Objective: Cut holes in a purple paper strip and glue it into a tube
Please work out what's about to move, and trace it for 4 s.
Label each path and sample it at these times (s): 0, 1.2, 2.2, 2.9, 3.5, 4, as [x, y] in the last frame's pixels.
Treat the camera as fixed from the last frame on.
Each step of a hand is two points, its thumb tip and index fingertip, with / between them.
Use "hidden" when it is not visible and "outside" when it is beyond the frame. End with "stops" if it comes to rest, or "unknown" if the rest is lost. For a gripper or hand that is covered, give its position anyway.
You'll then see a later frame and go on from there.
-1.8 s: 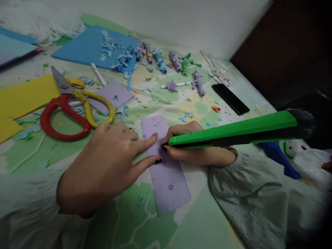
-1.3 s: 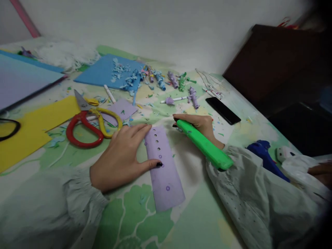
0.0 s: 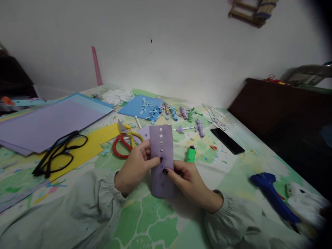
purple paper strip with holes: [162, 159] [165, 162] [168, 159] [168, 163] [169, 162] [171, 163]
left hand: [165, 160]/[165, 146] [165, 162]/[166, 152] [165, 168]/[169, 156] [167, 172]/[170, 161] [170, 164]/[172, 158] [174, 171]/[177, 166]
right hand: [165, 169]/[170, 179] [169, 170]/[164, 172] [172, 167]/[165, 167] [172, 168]/[166, 167] [173, 166]/[168, 169] [173, 165]/[173, 172]

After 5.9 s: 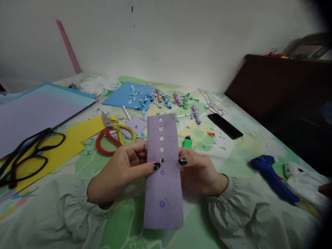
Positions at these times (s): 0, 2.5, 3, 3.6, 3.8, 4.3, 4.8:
purple paper strip with holes: [163, 166] [118, 130] [117, 136] [121, 141] [122, 142] stops
red and yellow scissors: [113, 131] [159, 135] [171, 159] [163, 158] stops
left hand: [162, 164]/[166, 151] [111, 112]/[117, 117] [113, 118]/[113, 114] [119, 122]/[114, 110] [119, 123]/[115, 113] [120, 125]/[116, 114] [120, 125]/[119, 114]
right hand: [180, 163]/[169, 161] [149, 128]/[151, 124] [168, 165]/[170, 144] [168, 164]/[162, 144] [168, 163]/[163, 145] stops

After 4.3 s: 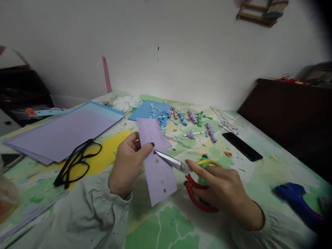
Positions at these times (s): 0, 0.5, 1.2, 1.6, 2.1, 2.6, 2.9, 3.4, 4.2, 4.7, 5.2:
purple paper strip with holes: [156, 158] [156, 158] [155, 161] [154, 163] [154, 157] [155, 157] [155, 157] [154, 151] [157, 151] [155, 149] [135, 133]
red and yellow scissors: [193, 175] [193, 174] [192, 177] [192, 177] [193, 177] [192, 178] [191, 178] [192, 179] [191, 178] [196, 171] [197, 166]
left hand: [157, 144]/[150, 133] [156, 143]/[152, 133] [157, 145]/[154, 137] [156, 148]/[154, 139] [154, 142]/[152, 136] [155, 142]/[153, 136] [155, 142]/[153, 137] [153, 140]/[150, 148] [158, 142]/[159, 147] [155, 139]/[153, 140] [134, 127]/[130, 127]
right hand: [191, 178]/[188, 163] [191, 178]/[188, 163] [189, 182]/[187, 165] [190, 181]/[187, 166] [190, 182]/[188, 164] [188, 182]/[185, 166] [188, 182]/[185, 166] [188, 185]/[185, 165] [188, 180]/[186, 164] [191, 173]/[191, 159] [194, 168]/[193, 155]

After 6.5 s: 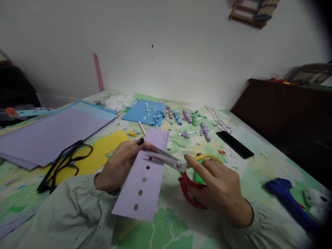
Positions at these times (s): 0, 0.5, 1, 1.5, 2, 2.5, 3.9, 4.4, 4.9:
purple paper strip with holes: [147, 172] [149, 160] [150, 161] [150, 159] [150, 160] [150, 161] [139, 143] [164, 173] [191, 206]
red and yellow scissors: [190, 174] [198, 168] [197, 169] [196, 168] [196, 168] [196, 168] [194, 162] [134, 163] [137, 155]
left hand: [151, 140]/[159, 151] [156, 163]/[155, 147] [155, 166]/[160, 146] [155, 165]/[159, 145] [154, 166]/[159, 146] [155, 168]/[160, 147] [143, 137]/[136, 122] unknown
right hand: [187, 174]/[186, 158] [192, 175]/[191, 156] [195, 172]/[190, 158] [195, 172]/[190, 156] [196, 171]/[192, 157] [195, 172]/[191, 157] [191, 171]/[184, 150] [148, 166]/[145, 164] [207, 168]/[196, 169]

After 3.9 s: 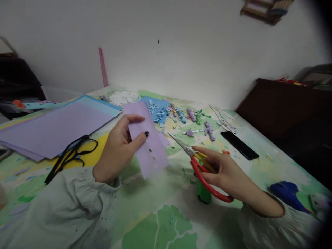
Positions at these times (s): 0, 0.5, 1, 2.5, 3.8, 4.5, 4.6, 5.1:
purple paper strip with holes: [146, 140] [171, 171] [197, 205] [189, 195] [191, 190] [195, 190] stops
green utility knife: [204, 184] [204, 184] [208, 180] [225, 166] [248, 198] [247, 209] stops
red and yellow scissors: [200, 161] [139, 159] [141, 152] stops
right hand: [197, 170]/[190, 149] [153, 163]/[150, 161] [212, 168]/[200, 168] [212, 166]/[211, 162] [212, 193]/[213, 179] [213, 208]/[216, 189] [214, 207]/[216, 189] [213, 206]/[215, 185]

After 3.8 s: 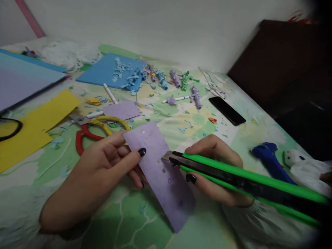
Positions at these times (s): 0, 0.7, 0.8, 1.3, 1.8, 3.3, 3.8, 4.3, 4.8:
green utility knife: [239, 182] [236, 195] [236, 195] [234, 195] [231, 212] [236, 167] [236, 173] [235, 175] [238, 184]
left hand: [146, 149]/[151, 148] [147, 157]/[152, 153] [147, 158]/[151, 156] [147, 158]/[152, 157] [147, 160]/[151, 159] [148, 156]/[142, 133] [175, 240]/[181, 223] [170, 233]/[179, 221] [169, 233]/[179, 221]
right hand: [189, 173]/[191, 155] [188, 193]/[192, 172] [189, 192]/[192, 172] [187, 192]/[191, 167] [184, 200]/[177, 178] [188, 163]/[181, 149] [181, 182]/[170, 172] [181, 183]/[168, 175] [182, 184]/[167, 180]

